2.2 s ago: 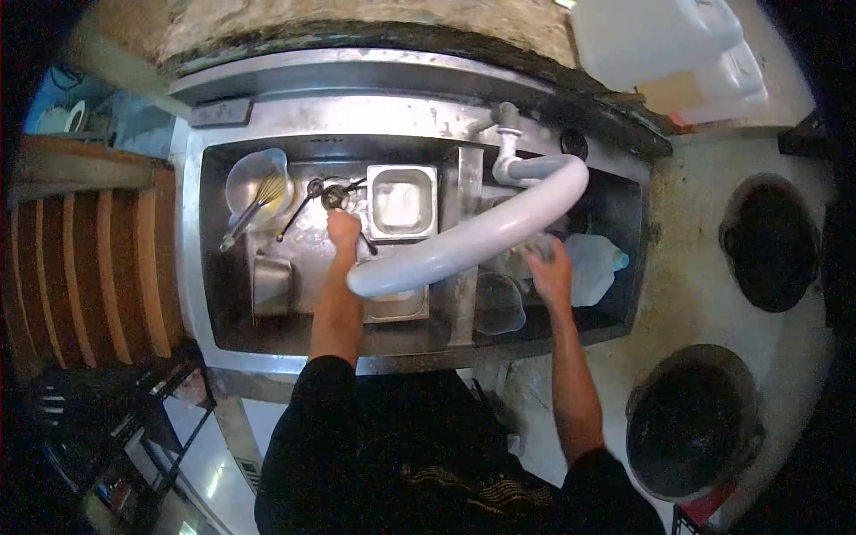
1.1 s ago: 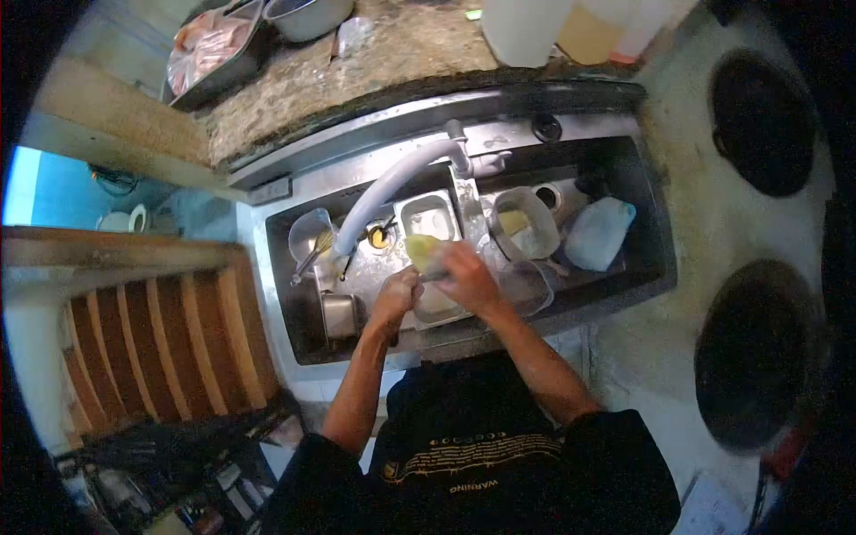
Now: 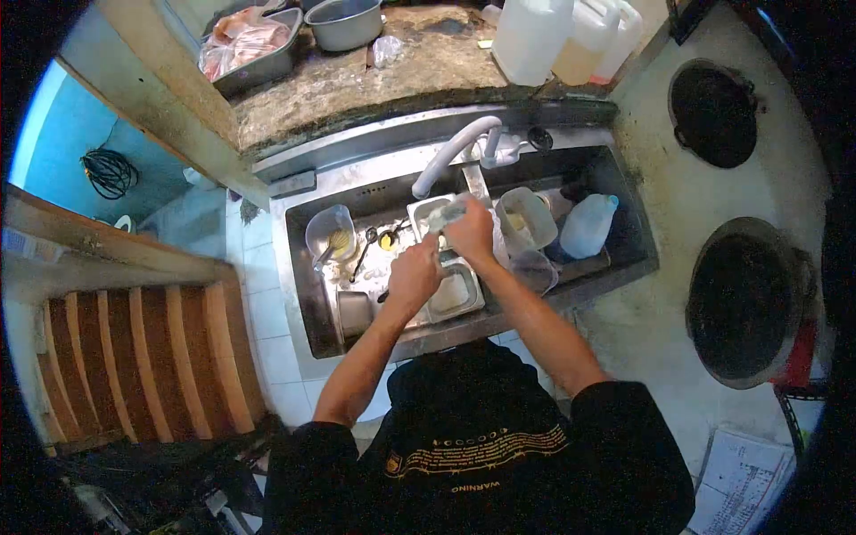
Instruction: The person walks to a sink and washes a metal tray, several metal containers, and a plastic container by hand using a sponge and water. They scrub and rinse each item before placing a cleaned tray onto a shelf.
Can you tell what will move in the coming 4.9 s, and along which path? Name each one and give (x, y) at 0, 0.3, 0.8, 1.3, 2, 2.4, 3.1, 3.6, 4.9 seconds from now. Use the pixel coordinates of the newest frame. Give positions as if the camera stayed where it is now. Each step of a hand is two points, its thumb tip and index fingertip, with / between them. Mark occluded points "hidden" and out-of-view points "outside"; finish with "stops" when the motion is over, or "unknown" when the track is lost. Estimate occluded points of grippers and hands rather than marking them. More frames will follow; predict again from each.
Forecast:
yellow sponge with gray scrubber: (447, 215) (452, 224) (453, 231) (455, 243) (461, 203) (458, 203) (459, 209) (452, 211) hidden
black-handled metal ladle: (411, 269) (414, 273) (415, 270) (422, 272) (449, 266) (443, 267) (446, 267) (459, 262) (435, 225)
left hand: (434, 250)/(432, 242) (439, 250)/(437, 246) (440, 260)/(442, 248) (445, 266)/(446, 255) (445, 227)/(457, 240) (457, 234)/(462, 241) (441, 218)/(449, 210) (434, 198)/(444, 196) (385, 226)/(386, 223)
right hand: (446, 223)/(450, 211) (449, 232)/(445, 221) (455, 231)/(457, 227) (453, 242)/(451, 242) (455, 205)/(460, 199) (453, 215)/(454, 201) (463, 218)/(468, 197) (446, 224)/(444, 216) (531, 223)/(532, 216)

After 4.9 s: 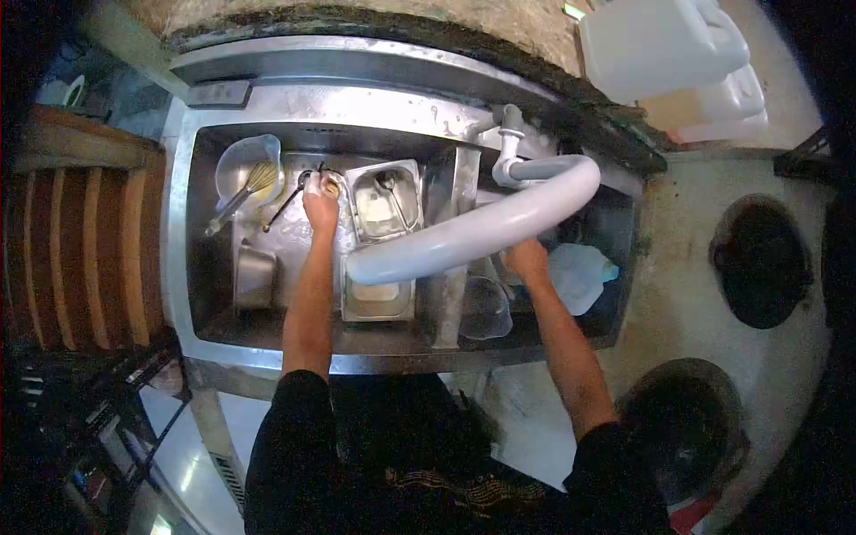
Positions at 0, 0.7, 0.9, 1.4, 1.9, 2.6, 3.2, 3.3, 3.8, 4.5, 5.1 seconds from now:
yellow sponge with gray scrubber: hidden (543, 236) (456, 236) (360, 260) (361, 278) (362, 305) (367, 286) (365, 316) (429, 245) (509, 249) (529, 245)
small steel ladle: (322, 179) (287, 217) (320, 217) (356, 184) (378, 186) (358, 201) (358, 207) (374, 207) (378, 248) (395, 196) (395, 196)
small dark metal ladle: (286, 202) (286, 202) (286, 202) (286, 202) (286, 202) (286, 202) (286, 202) (286, 202) (286, 202) (286, 202) (322, 234)
left hand: (324, 182)/(327, 176) (267, 213)/(264, 201) (277, 197)/(287, 183) (354, 225)/(375, 220) (377, 264)/(380, 239) (337, 233)/(360, 257) (336, 269)/(369, 260) (341, 269)/(369, 258) (384, 292)/(380, 283) (306, 215)/(301, 219) (328, 249)/(327, 244)
right hand: (510, 252)/(516, 243) (528, 254)/(538, 243) (455, 253)/(465, 230) (355, 294)/(359, 272) (351, 289)/(355, 271) (336, 300)/(349, 281) (356, 285)/(351, 278) (367, 288)/(355, 286) (436, 233)/(435, 233) (508, 256)/(517, 246) (512, 248)/(520, 241)

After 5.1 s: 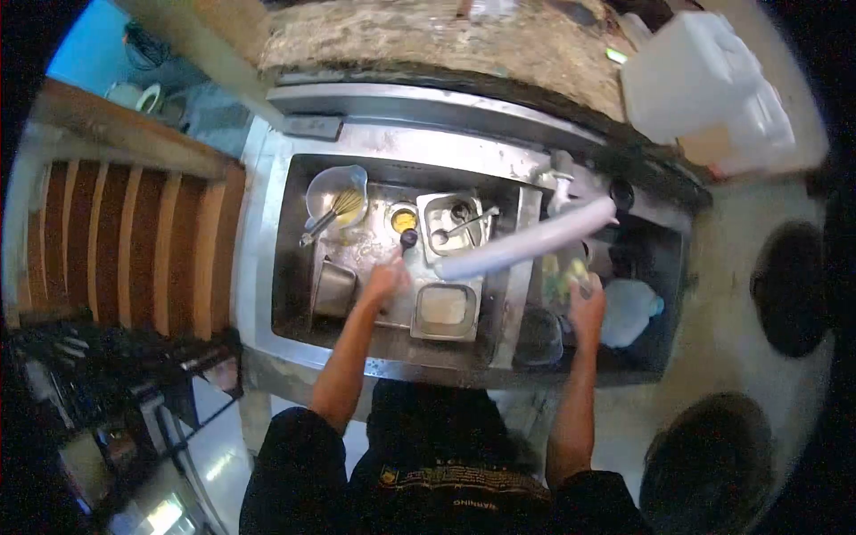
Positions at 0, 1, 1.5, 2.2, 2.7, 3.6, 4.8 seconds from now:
yellow sponge with gray scrubber: (579, 277) (389, 338) (386, 320) (430, 345) (479, 401) (480, 329) (549, 263)
small dark metal ladle: (400, 257) (353, 278) (365, 269) (387, 301) (413, 311) (441, 322) hidden
deep square steel container: (334, 290) (334, 290) (334, 290) (334, 290) (334, 290) (334, 290) (358, 286)
left hand: (404, 270)/(404, 266) (384, 288)/(397, 287) (381, 293)/(401, 288) (408, 319)/(432, 320) (475, 350)/(485, 350) (442, 314)/(442, 311) (327, 278)/(335, 286)
right hand: (564, 279)/(571, 273) (379, 345)/(383, 319) (373, 344)/(394, 317) (423, 360)/(435, 331) (476, 378)/(465, 367) (450, 331)/(461, 319) (545, 272)/(547, 276)

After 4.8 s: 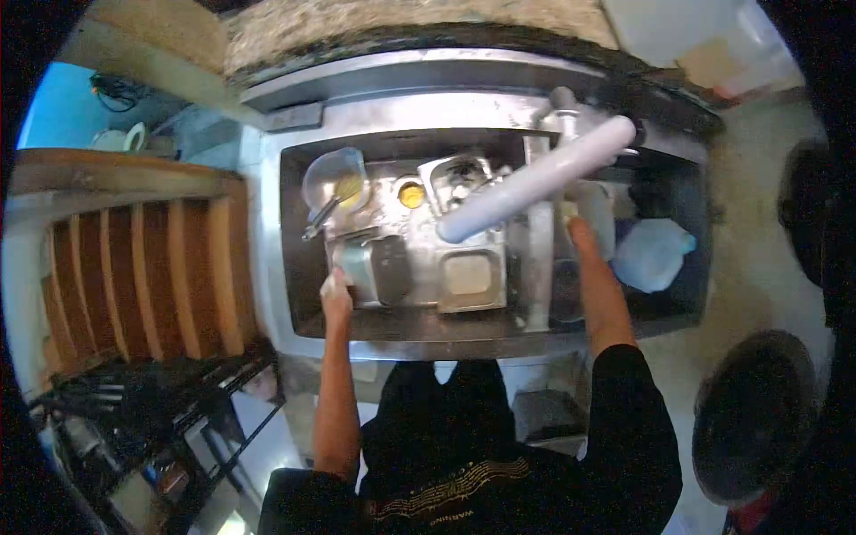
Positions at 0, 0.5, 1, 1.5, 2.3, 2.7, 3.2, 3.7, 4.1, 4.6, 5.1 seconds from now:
yellow sponge with gray scrubber: (570, 213) (448, 247) (423, 265) (430, 260) (457, 262) (449, 325) (513, 255) (456, 332) (435, 304) (482, 245) (446, 278)
deep square steel container: (373, 270) (434, 295) (400, 318) (411, 339) (385, 325) (398, 300) (407, 294) (443, 345) (456, 286) (469, 273) (455, 265)
left hand: (338, 268)/(350, 274) (409, 255)/(408, 250) (385, 273)/(386, 269) (352, 302)/(359, 295) (306, 313)/(333, 301) (333, 300)/(351, 280) (321, 301)/(370, 262) (379, 309)/(430, 311) (406, 296)/(426, 282) (395, 291)/(437, 267) (372, 290)/(416, 255)
right hand: (567, 222)/(569, 227) (452, 253)/(465, 229) (438, 254)/(463, 237) (387, 273)/(419, 236) (434, 258)/(442, 243) (422, 336)/(437, 296) (514, 249)/(510, 234) (426, 359)/(446, 324) (436, 317)/(447, 288) (460, 286)/(464, 273) (443, 298)/(452, 273)

